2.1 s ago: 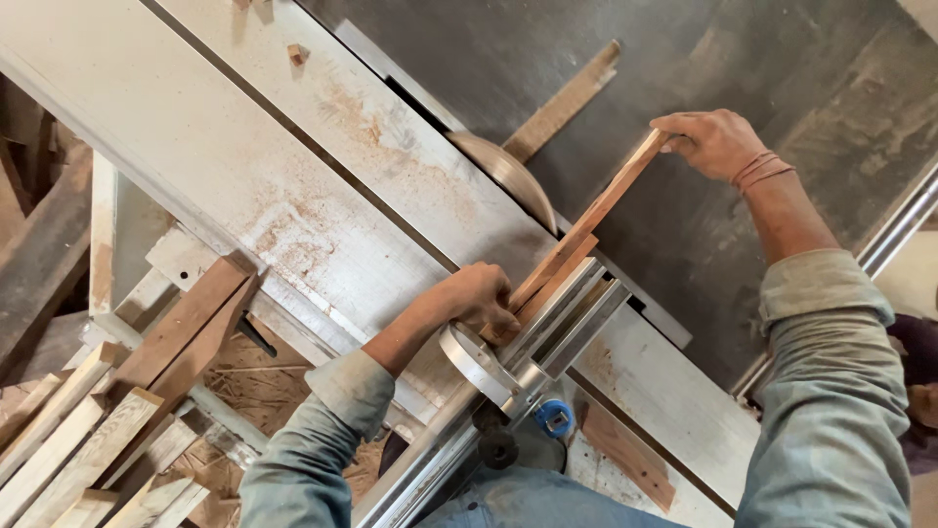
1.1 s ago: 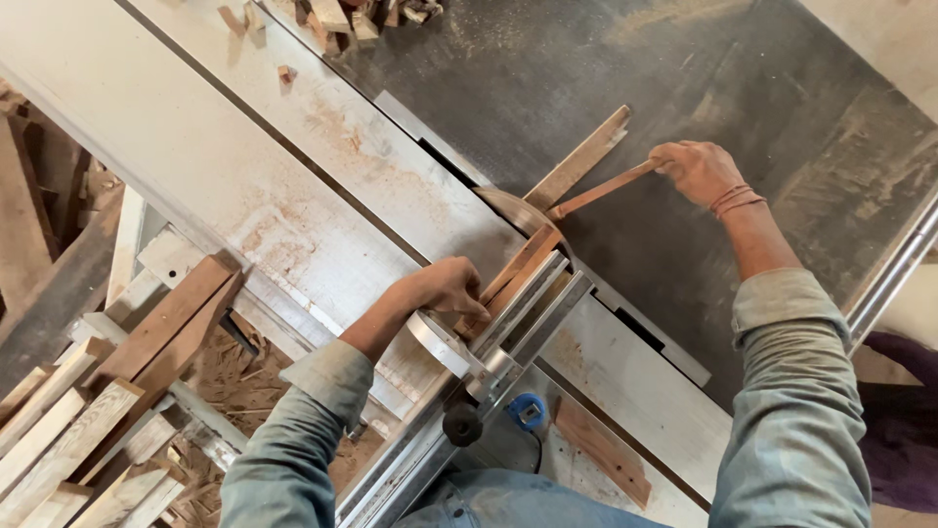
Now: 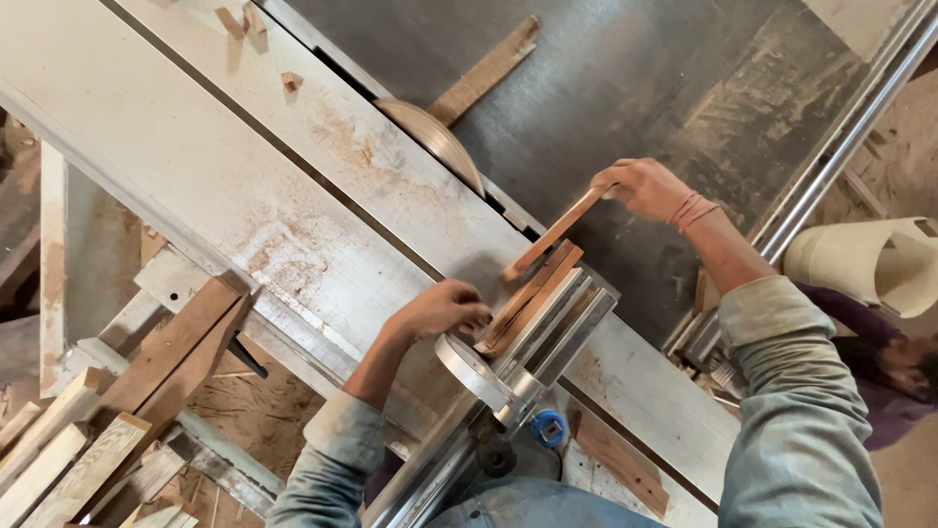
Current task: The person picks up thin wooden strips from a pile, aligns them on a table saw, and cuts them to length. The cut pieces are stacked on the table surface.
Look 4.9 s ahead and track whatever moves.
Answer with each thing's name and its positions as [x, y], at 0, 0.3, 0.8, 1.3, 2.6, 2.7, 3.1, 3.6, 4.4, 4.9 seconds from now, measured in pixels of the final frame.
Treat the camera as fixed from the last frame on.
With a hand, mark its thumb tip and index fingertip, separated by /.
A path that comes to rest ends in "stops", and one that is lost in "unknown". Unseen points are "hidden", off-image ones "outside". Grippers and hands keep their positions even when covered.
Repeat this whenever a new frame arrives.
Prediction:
reddish wooden strip: [557, 232] [525, 274] [519, 284] [519, 290] [515, 285] [515, 282] [515, 283] [513, 279] [635, 326] [774, 346]
short reddish wood pieces: [533, 298] [533, 299] [534, 300] [532, 307] [528, 292] [529, 290] [528, 292] [524, 289] [632, 350] [776, 354]
sliding saw table with metal fence: [378, 232] [377, 233] [377, 234] [372, 242] [365, 226] [365, 224] [376, 231] [381, 224] [341, 219] [341, 219]
left hand: [486, 304]/[483, 314] [487, 296]/[486, 294] [499, 320]/[485, 313] [494, 327]/[476, 325] [493, 310]/[472, 307] [493, 309]/[473, 306] [493, 311]/[475, 306] [497, 310]/[498, 283] [412, 309]/[448, 289] [379, 462]/[371, 428]
right hand: [602, 192]/[592, 183] [583, 227]/[565, 209] [598, 261]/[590, 243] [534, 388]/[537, 360] [506, 370]/[504, 337] [506, 368]/[503, 336] [504, 369]/[502, 339] [576, 270]/[586, 252] [654, 334]/[676, 313] [750, 314]/[785, 305]

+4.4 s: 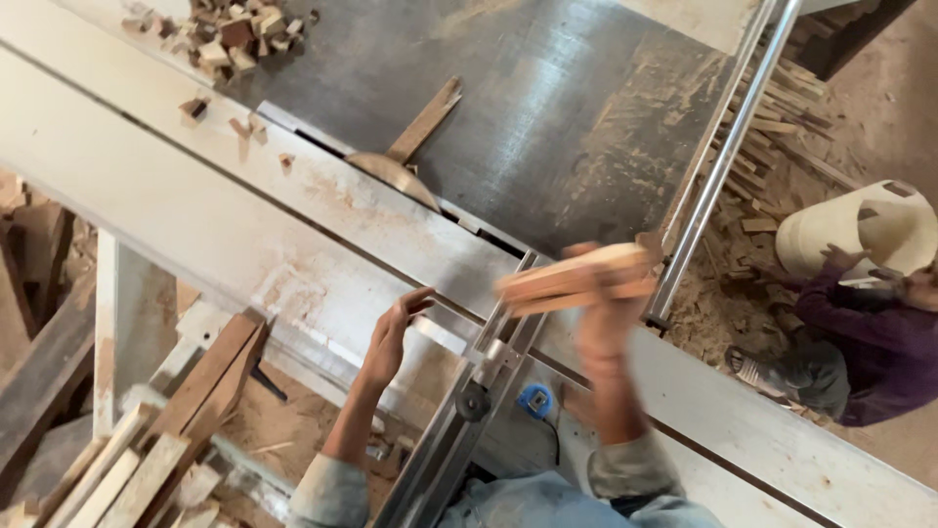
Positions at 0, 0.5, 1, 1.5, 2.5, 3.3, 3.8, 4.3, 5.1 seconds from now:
reddish wooden strip: [575, 270] [740, 294] hidden hidden hidden hidden hidden hidden hidden
short reddish wood pieces: [577, 290] [744, 300] hidden hidden hidden hidden hidden hidden hidden
left hand: [398, 303]/[430, 289] [394, 458]/[381, 425] outside outside outside outside outside outside outside
right hand: [588, 270]/[605, 252] [710, 270]/[737, 254] [452, 331]/[458, 297] outside outside outside [250, 512]/[240, 510] [290, 495]/[265, 512] [311, 492]/[283, 473]

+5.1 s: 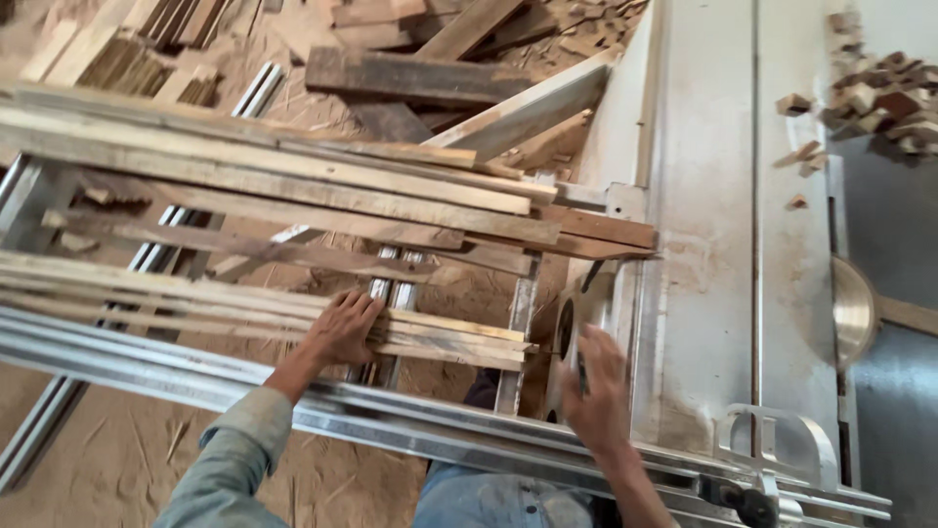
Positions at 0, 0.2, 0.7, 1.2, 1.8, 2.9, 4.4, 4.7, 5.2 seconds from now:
bundle of long pale wooden strips: [249, 311] [299, 316] [456, 344] [627, 397] [622, 400] [630, 356] [657, 451] [653, 460] [645, 435]
curved metal flip stop: [777, 447] [774, 436] outside outside [814, 495] [877, 383] outside outside outside
sliding saw table with metal fence: [755, 286] [755, 286] [755, 286] [755, 286] [870, 341] [882, 278] outside stops
left hand: [384, 358]/[381, 306] [426, 359]/[422, 305] [579, 393]/[563, 331] [730, 458]/[707, 399] [688, 450]/[687, 403] [701, 398]/[695, 363] [580, 439]/[562, 415] [613, 424]/[586, 423] [614, 403]/[600, 406]
right hand: [567, 365]/[577, 337] [753, 420]/[803, 414] outside outside outside [811, 391]/[812, 390] outside outside outside

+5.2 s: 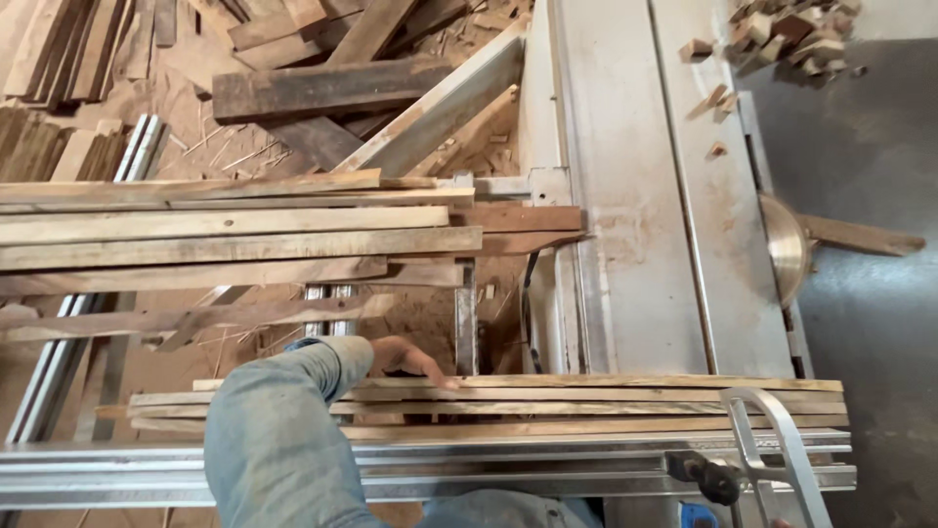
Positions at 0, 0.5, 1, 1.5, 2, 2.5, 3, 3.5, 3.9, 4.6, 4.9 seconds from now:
bundle of long pale wooden strips: [491, 405] [463, 416] [454, 405] [428, 358] [441, 209] outside outside outside outside [896, 398] [898, 396]
curved metal flip stop: [774, 447] [744, 420] stops
left hand: [441, 381]/[455, 384] [434, 398]/[428, 386] [430, 384]/[419, 372] [442, 349]/[427, 329] [434, 373]/[399, 313] [486, 473]/[492, 354] [674, 489]/[627, 407] [804, 430]/[785, 362] [740, 422]/[737, 368] [681, 418]/[672, 393] [686, 421]/[679, 394]
right hand: [782, 472]/[818, 478] [518, 456]/[541, 384] [502, 444]/[484, 366] [498, 383]/[482, 333] [383, 298]/[505, 129] outside outside outside outside outside outside

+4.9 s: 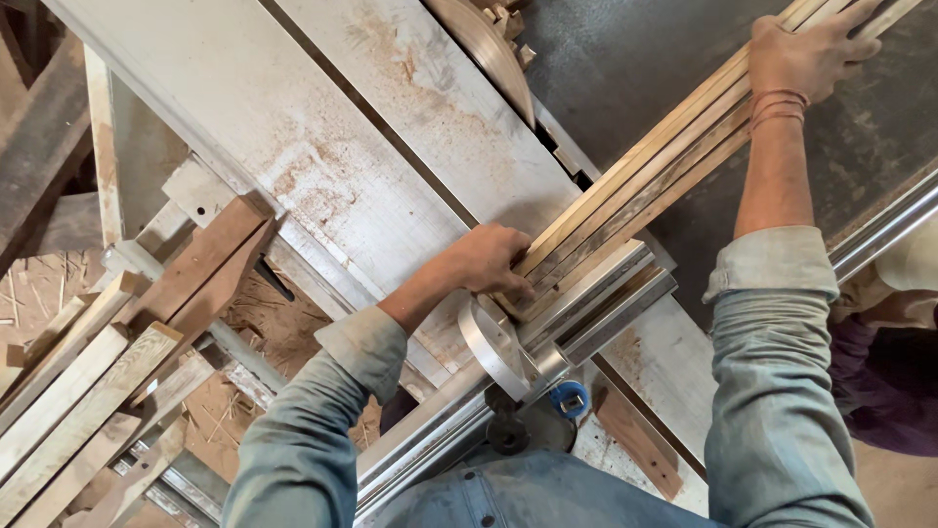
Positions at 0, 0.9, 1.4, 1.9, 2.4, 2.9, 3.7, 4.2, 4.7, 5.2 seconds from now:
bundle of long pale wooden strips: [689, 147] [720, 101] [739, 104] outside outside outside [872, 83] [872, 83] [872, 83] [828, 50]
bunch of short pale wood pieces: hidden hidden hidden [571, 234] [572, 239] [572, 239] [561, 243] [742, 286] hidden hidden
flat brown scrap slat: outside outside outside [656, 51] outside stops
left hand: [531, 295]/[516, 266] [540, 294]/[515, 263] [540, 290]/[516, 255] [543, 285]/[522, 252] [541, 286]/[518, 254] [537, 287]/[520, 255] [546, 285]/[532, 242] [529, 292]/[563, 272] [528, 281]/[547, 273] [445, 279]/[468, 271]
right hand: [780, 21]/outside [818, 85]/outside [807, 52]/[788, 9] [803, 36]/outside [882, 44]/outside [925, 132]/[897, 104] [620, 212]/[630, 208] [798, 279]/[863, 286] [934, 244]/outside outside

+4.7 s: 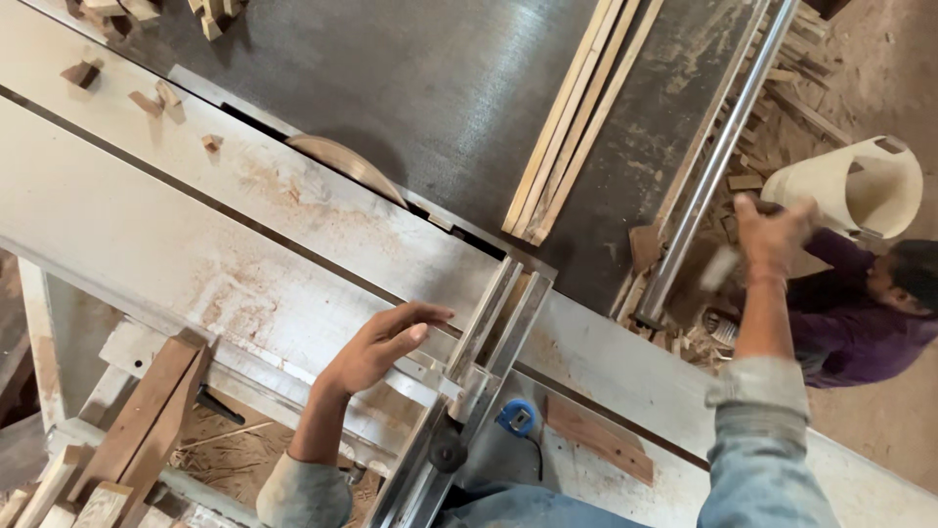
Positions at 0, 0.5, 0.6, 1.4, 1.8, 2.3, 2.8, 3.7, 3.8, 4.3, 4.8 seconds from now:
bundle of long pale wooden strips: [583, 110] [551, 102] [536, 108] [506, 172] [506, 178] [496, 191] [499, 185] [515, 151] [519, 151] [546, 100] [615, 115]
left hand: [422, 329]/[444, 320] [364, 358]/[388, 346] [368, 368]/[383, 358] [439, 304]/[436, 302] [465, 331]/[435, 309] stops
right hand: [740, 200]/[803, 192] [574, 42]/[614, 22] [562, 45]/[589, 42] [509, 138]/[586, 101] [500, 153]/[577, 118] [502, 157]/[576, 122] [562, 136]/[584, 117] [566, 120]/[535, 99] [569, 122]/[536, 101] [567, 123]/[535, 99] [629, 135]/[603, 119]

